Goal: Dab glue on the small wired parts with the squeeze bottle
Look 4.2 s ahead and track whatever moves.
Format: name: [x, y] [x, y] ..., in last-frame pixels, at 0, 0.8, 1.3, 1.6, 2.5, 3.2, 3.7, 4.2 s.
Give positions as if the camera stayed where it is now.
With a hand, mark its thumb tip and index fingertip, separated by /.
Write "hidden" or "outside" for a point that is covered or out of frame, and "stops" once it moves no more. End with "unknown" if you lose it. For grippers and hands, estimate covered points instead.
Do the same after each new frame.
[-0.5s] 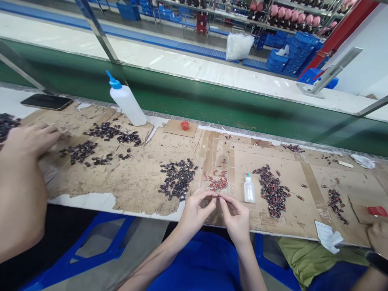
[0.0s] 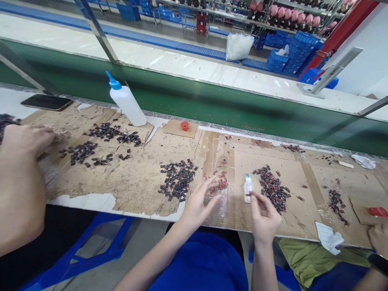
small clear glue bottle with blue tip: [249, 188] [255, 189] [252, 199] [242, 200] [241, 200] [245, 199] [255, 196] [255, 199]
small black part: hidden hidden [217, 199] [218, 200] [217, 199] [218, 199] [216, 201] [194, 192]
left hand: [216, 195]/[215, 179] [192, 175]/[196, 178] [215, 200]/[220, 199] [213, 199]/[217, 198] [213, 198]/[216, 199] [213, 198]/[215, 198] [212, 200]/[215, 201] [192, 194]/[196, 192]
right hand: [251, 196]/[249, 193] [254, 194]/[255, 191] [254, 193]/[249, 196] [240, 194]/[238, 202] [240, 194]/[238, 199] [245, 194]/[242, 201] [253, 194]/[263, 192] [208, 187]/[206, 191]

